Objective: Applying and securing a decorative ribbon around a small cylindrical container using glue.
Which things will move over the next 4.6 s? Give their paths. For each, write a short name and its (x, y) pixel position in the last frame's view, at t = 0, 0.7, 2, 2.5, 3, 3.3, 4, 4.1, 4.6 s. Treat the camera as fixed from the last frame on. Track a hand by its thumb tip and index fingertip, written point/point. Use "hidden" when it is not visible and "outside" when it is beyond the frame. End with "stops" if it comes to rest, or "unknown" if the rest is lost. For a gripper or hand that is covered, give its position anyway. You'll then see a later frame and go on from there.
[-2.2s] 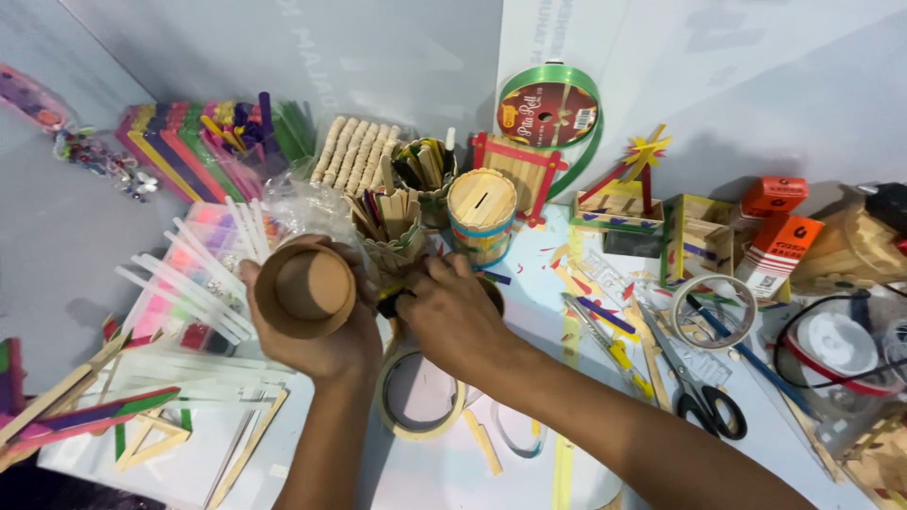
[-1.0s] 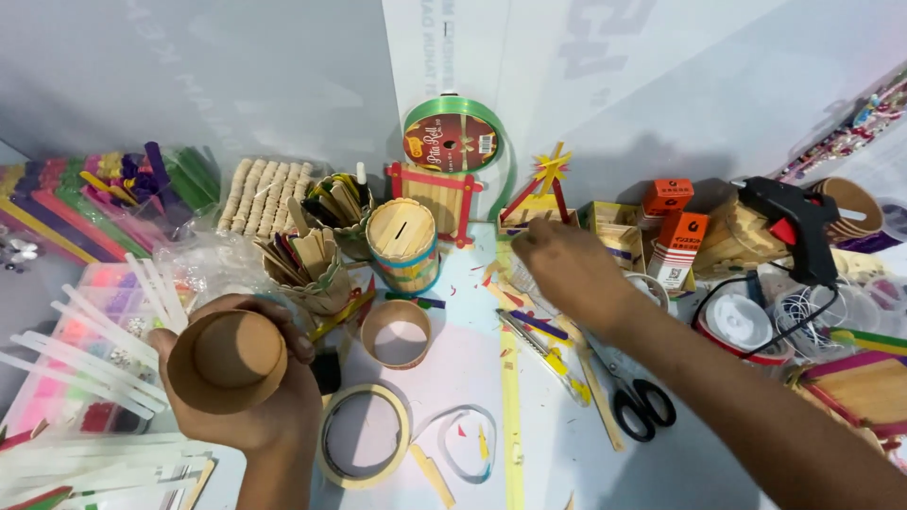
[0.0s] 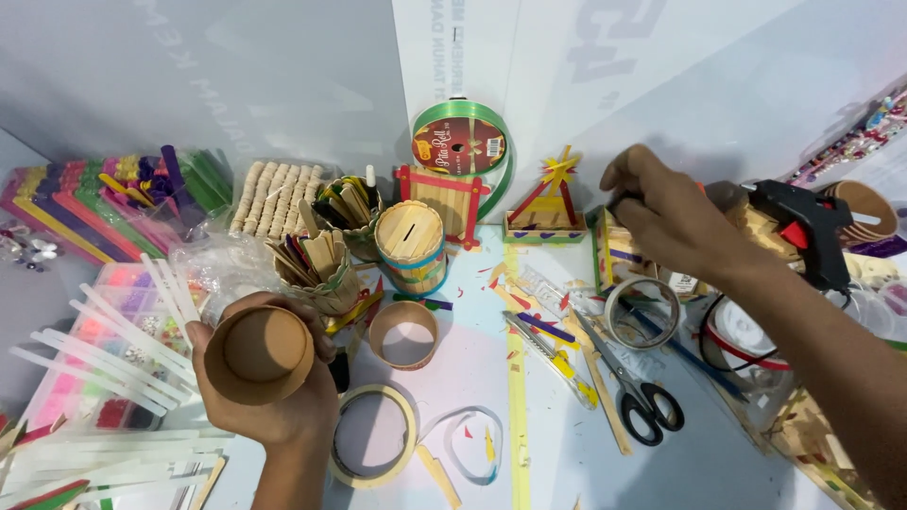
brown paper cup with red print: (259, 354) (265, 354) (431, 359) (450, 354) (431, 347) stops
dark folded sandpaper piece: hidden hidden hidden (501, 351) (484, 372) (486, 361) (474, 373) (482, 344) (495, 329)
thin white tape roll: (642, 312) (650, 292) (538, 219) stops
left hand: (192, 328)/(283, 306) (199, 327)/(287, 304) (373, 317)/(416, 319) (404, 310)/(454, 324) (382, 316)/(429, 319) (380, 311)/(426, 323) (385, 315)/(421, 322) stops
right hand: (624, 208)/(607, 201) (649, 261)/(645, 273) (560, 259)/(532, 267) (513, 373)/(501, 348) (484, 392)/(457, 369) (474, 384)/(463, 356) (477, 381)/(455, 359) (480, 371)/(458, 347) (485, 351)/(479, 322)

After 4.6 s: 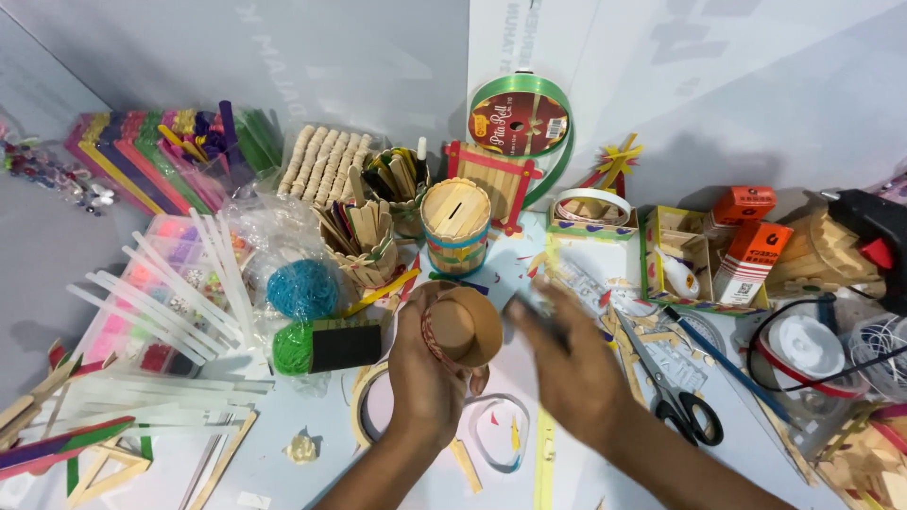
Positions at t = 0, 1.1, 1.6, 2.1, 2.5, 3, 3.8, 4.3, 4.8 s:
brown paper cup with red print: (462, 327) (483, 357) (496, 372) (504, 388) (504, 387) (503, 358) (517, 399) (512, 373) (513, 374)
dark folded sandpaper piece: (536, 320) (570, 315) (546, 395) (598, 314) (593, 344) (580, 338) (579, 352) (578, 361) (579, 362)
left hand: (422, 296)/(455, 299) (462, 302)/(489, 344) (485, 311)/(515, 358) (500, 322)/(505, 370) (498, 321)/(505, 372) (463, 299)/(516, 347) (507, 333)/(518, 380) (481, 327)/(519, 345) (481, 327)/(519, 346)
right hand: (523, 342)/(519, 312) (541, 325)/(550, 346) (535, 380)/(555, 389) (566, 310)/(572, 357) (563, 356)/(588, 374) (597, 359)/(576, 309) (550, 389)/(555, 378) (545, 362)/(555, 370) (549, 361)/(561, 373)

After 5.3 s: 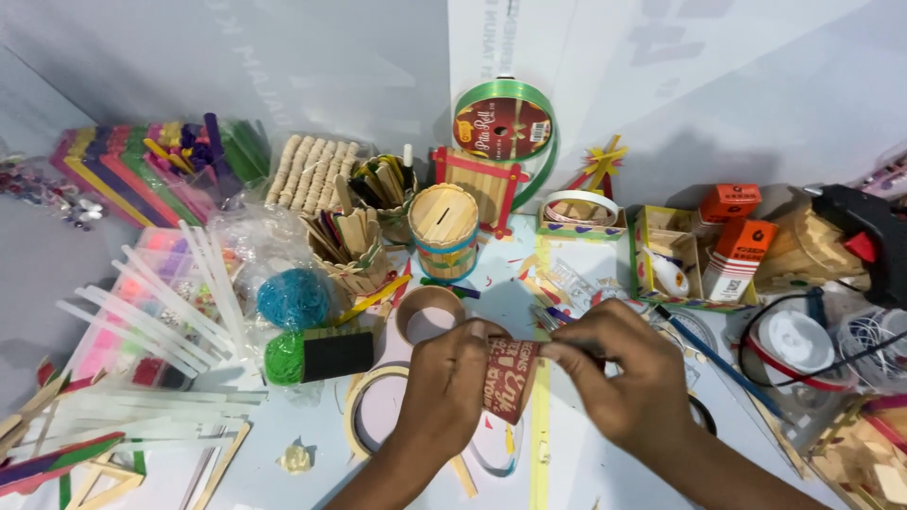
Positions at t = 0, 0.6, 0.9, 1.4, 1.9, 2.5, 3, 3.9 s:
brown paper cup with red print: (507, 377) (502, 395) (503, 395) (517, 363) (497, 356) (499, 365) (504, 353) (546, 382)
dark folded sandpaper piece: (581, 353) (565, 361) (563, 359) (577, 329) (531, 320) (523, 340) (541, 321) (601, 349)
left hand: (477, 330)/(509, 354) (495, 329)/(509, 365) (493, 328)/(515, 369) (528, 359)/(532, 321) (487, 331)/(507, 315) (485, 339)/(505, 318) (492, 342)/(498, 311) (531, 357)/(531, 359)
right hand: (551, 351)/(553, 345) (565, 349)/(548, 348) (564, 350)/(556, 344) (598, 318)/(577, 308) (556, 339)/(530, 304) (540, 375)/(528, 321) (567, 328)/(538, 294) (578, 363)/(579, 368)

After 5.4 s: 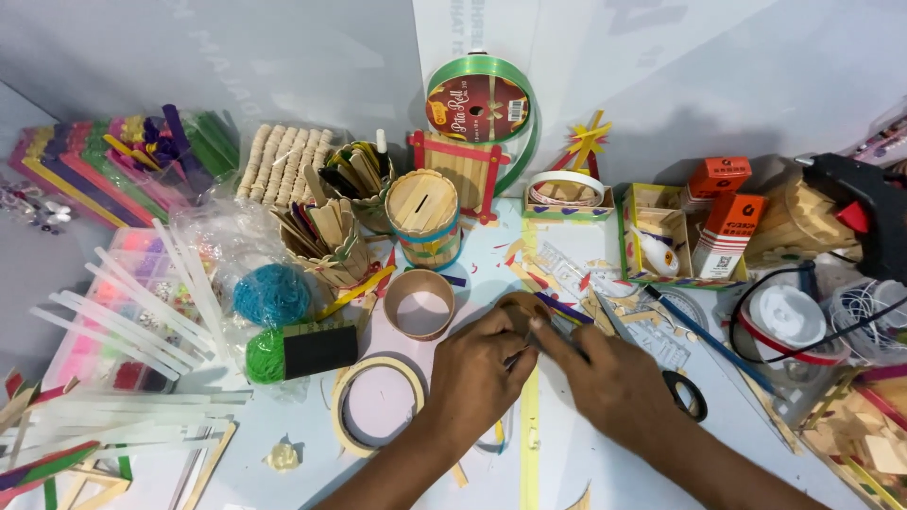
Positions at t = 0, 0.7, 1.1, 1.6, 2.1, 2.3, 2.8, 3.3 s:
dark folded sandpaper piece: (556, 337) (560, 338) (564, 326) (566, 325) (573, 326) (565, 329) (568, 323) (564, 333)
left hand: (531, 343)/(528, 352) (533, 344)/(528, 350) (537, 342)/(531, 349) (538, 343)/(530, 351) (545, 345)/(530, 330) (539, 333)/(534, 346) (529, 336)/(534, 349) (532, 336)/(530, 336)

